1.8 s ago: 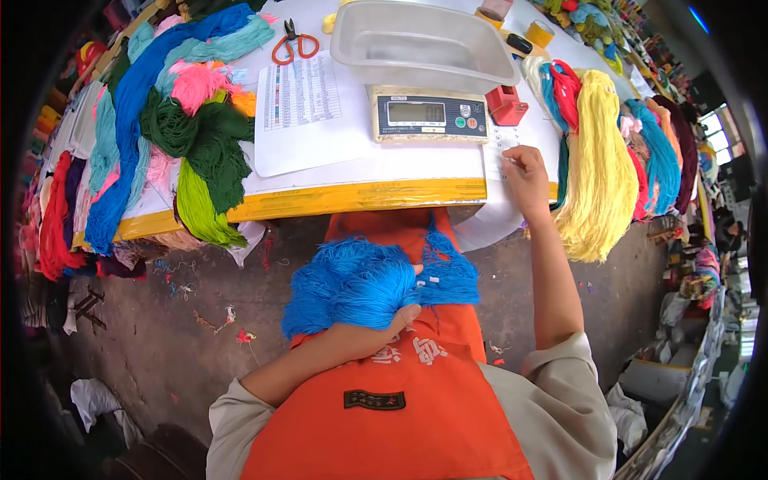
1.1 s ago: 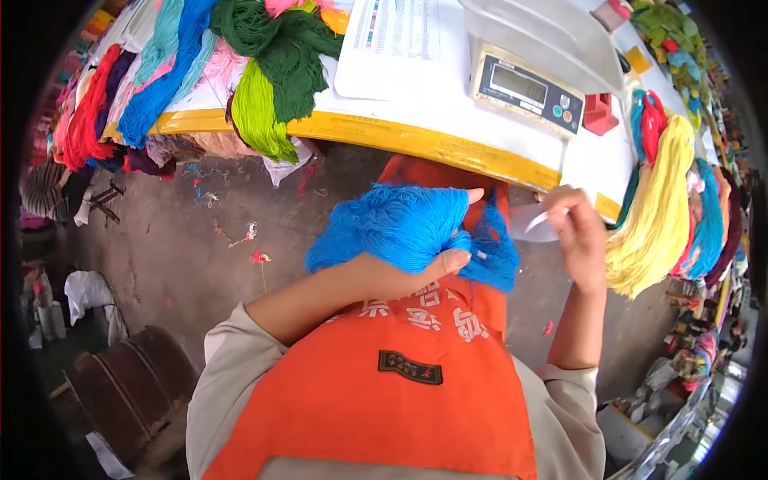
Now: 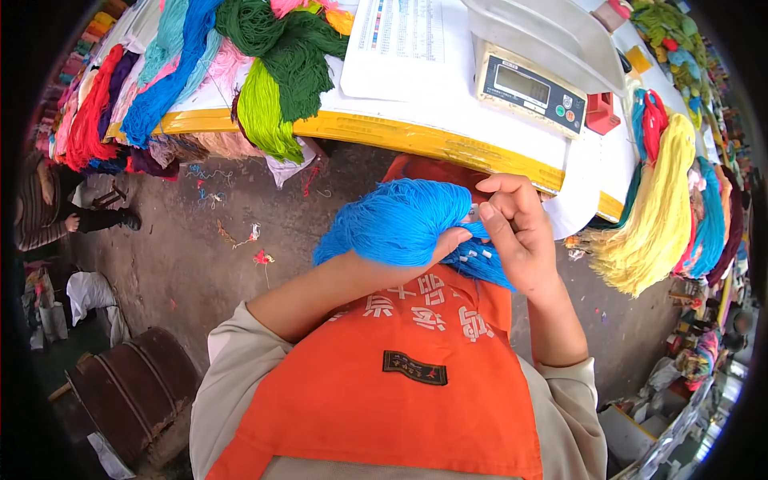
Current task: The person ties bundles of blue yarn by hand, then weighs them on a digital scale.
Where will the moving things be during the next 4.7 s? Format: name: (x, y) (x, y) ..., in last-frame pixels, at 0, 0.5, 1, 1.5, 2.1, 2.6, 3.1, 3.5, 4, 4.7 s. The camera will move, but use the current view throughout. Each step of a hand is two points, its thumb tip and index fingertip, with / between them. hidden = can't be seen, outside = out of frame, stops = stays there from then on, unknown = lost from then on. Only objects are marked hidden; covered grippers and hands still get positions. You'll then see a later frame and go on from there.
large blue yarn hank: (398, 221) (401, 203) (395, 209) (394, 239) (396, 218) (251, 196) (210, 148) (335, 146) (365, 147) (229, 174)
small blue yarn bundle: (478, 229) (483, 253) (491, 229) (474, 241) (468, 247) (491, 221) (423, 238) hidden hidden hidden
small white label sticker: (468, 218) (457, 253) (479, 224) (473, 217) (468, 230) (467, 214) hidden hidden hidden hidden
left hand: (469, 234)/(463, 223) (459, 239)/(431, 248) (462, 232)/(466, 231) (449, 240)/(449, 235) (463, 231)/(457, 221) (180, 153)/(204, 172) (203, 164)/(287, 103) (293, 161)/(423, 94) (440, 187)/(445, 158) (106, 108)/(110, 114)
right hand: (485, 210)/(485, 187) (479, 254)/(468, 250) (471, 233)/(481, 225) (480, 216)/(481, 217) (475, 224)/(478, 219) (589, 258)/(584, 259) (494, 234)/(495, 216) (417, 165)/(415, 161) (453, 160)/(455, 156) (602, 250)/(597, 266)

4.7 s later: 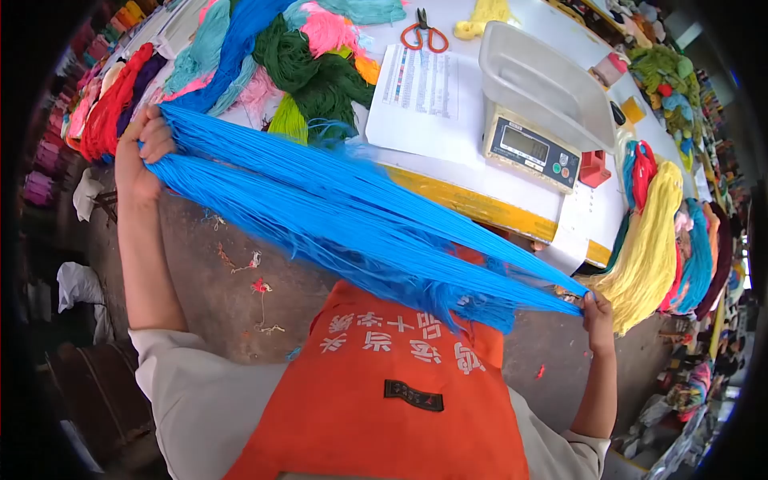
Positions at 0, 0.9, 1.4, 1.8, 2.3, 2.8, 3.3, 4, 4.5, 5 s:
large blue yarn hank: (270, 204) (154, 200) (241, 208) (267, 218) (316, 230) (383, 256) (389, 244) (462, 268) (466, 263) (485, 263)
small blue yarn bundle: (504, 266) (604, 312) (725, 240) (649, 73) (560, 108) (560, 108) (563, 115) (556, 216) (553, 214) (564, 212)
small white label sticker: hidden hidden hidden hidden hidden hidden hidden hidden (590, 241) (528, 288)
left hand: (145, 108)/(149, 115) (75, 192)/(78, 193) (177, 148)/(197, 134) (228, 185)/(246, 203) (361, 244)/(371, 264) (433, 275)/(428, 295) (437, 268)/(452, 258) (501, 285)/(516, 269) (504, 282)/(515, 264) (518, 288)/(532, 251)
right hand: (589, 292)/(584, 308) (654, 359)/(657, 358) unknown

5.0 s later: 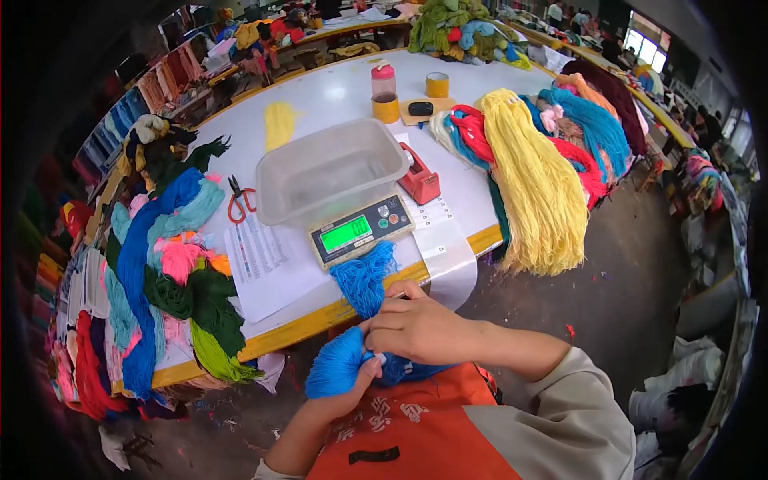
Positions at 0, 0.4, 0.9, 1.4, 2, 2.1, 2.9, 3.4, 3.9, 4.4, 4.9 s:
large blue yarn hank: (338, 364) (315, 374) (301, 378) (310, 391) (304, 399) (303, 401) (191, 414) (228, 394) (234, 376) (231, 398) (323, 381)
small blue yarn bundle: (365, 282) (361, 286) (319, 318) (315, 342) (314, 357) (315, 358) (294, 431) hidden hidden hidden hidden
small blue yarn bundle: hidden hidden hidden hidden hidden hidden hidden hidden hidden (236, 361) (226, 201)
small white label sticker: (379, 358) (347, 340) (342, 348) (357, 382) (352, 384) (354, 387) hidden hidden hidden hidden hidden
left hand: (379, 360)/(376, 324) (355, 355)/(340, 318) (344, 361)/(328, 338) (354, 381)/(345, 377) (347, 390)/(351, 387) (344, 390)/(347, 385) (175, 418)/(200, 369) (203, 393)/(240, 338) (230, 369)/(250, 341) (249, 409)/(262, 399) (298, 422)/(301, 424)
right hand: (387, 351)/(379, 348) (355, 352)/(343, 332) (351, 348)/(346, 332) (355, 371)/(347, 361) (360, 388)/(346, 370) (368, 390)/(351, 372) (419, 358)/(401, 349) (258, 370)/(261, 368) (267, 354)/(263, 348) (238, 346)/(248, 354) unknown

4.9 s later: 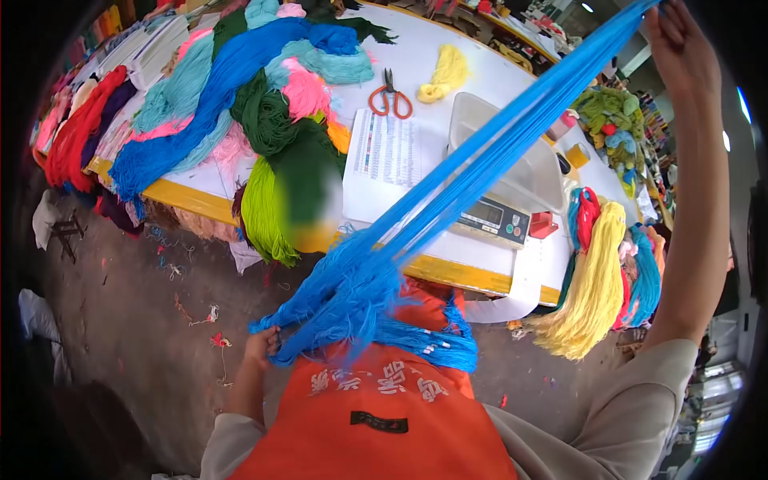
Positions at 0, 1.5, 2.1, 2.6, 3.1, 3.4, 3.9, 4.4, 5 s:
large blue yarn hank: (330, 306) (351, 295) (298, 291) (183, 301) (237, 294) (241, 289) (343, 284) (424, 310) (444, 279)
small blue yarn bundle: (522, 132) (591, 341) (593, 383) (591, 396) (658, 210) (592, 136) (516, 173) (516, 173) (515, 219)
left hand: (275, 328)/(277, 332) (403, 313)/(405, 306) (270, 286)/(270, 285) (142, 288)/(142, 294) (189, 249)/(195, 255) (194, 263)/(203, 272) (390, 300)/(408, 269) (485, 314)/(491, 313) (489, 259)/(498, 246)

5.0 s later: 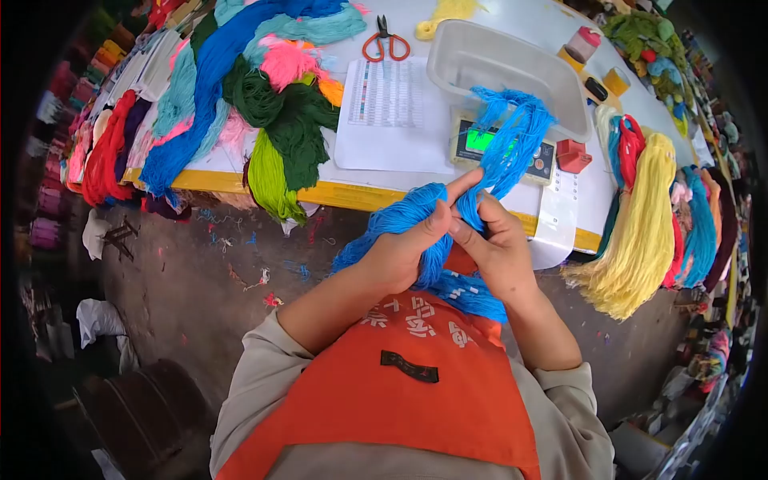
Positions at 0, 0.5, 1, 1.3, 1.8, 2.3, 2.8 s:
large blue yarn hank: (398, 222) (402, 219) (400, 210) (401, 208) (259, 206) (402, 228) (429, 238)
small blue yarn bundle: (509, 146) (509, 147) (506, 146) (506, 144) (544, 200) (493, 265) (497, 265)
left hand: (441, 196)/(479, 179) (441, 193)/(476, 186) (456, 212)/(461, 184) (443, 220)/(460, 199) (170, 156)/(169, 162) (472, 250)/(492, 223) (476, 254)/(491, 246)
right hand: (456, 221)/(452, 213) (456, 222)/(453, 212) (467, 214)/(462, 211) (469, 216)/(460, 218) (570, 309)/(571, 312) (493, 279)/(498, 277) (552, 223)/(558, 210)

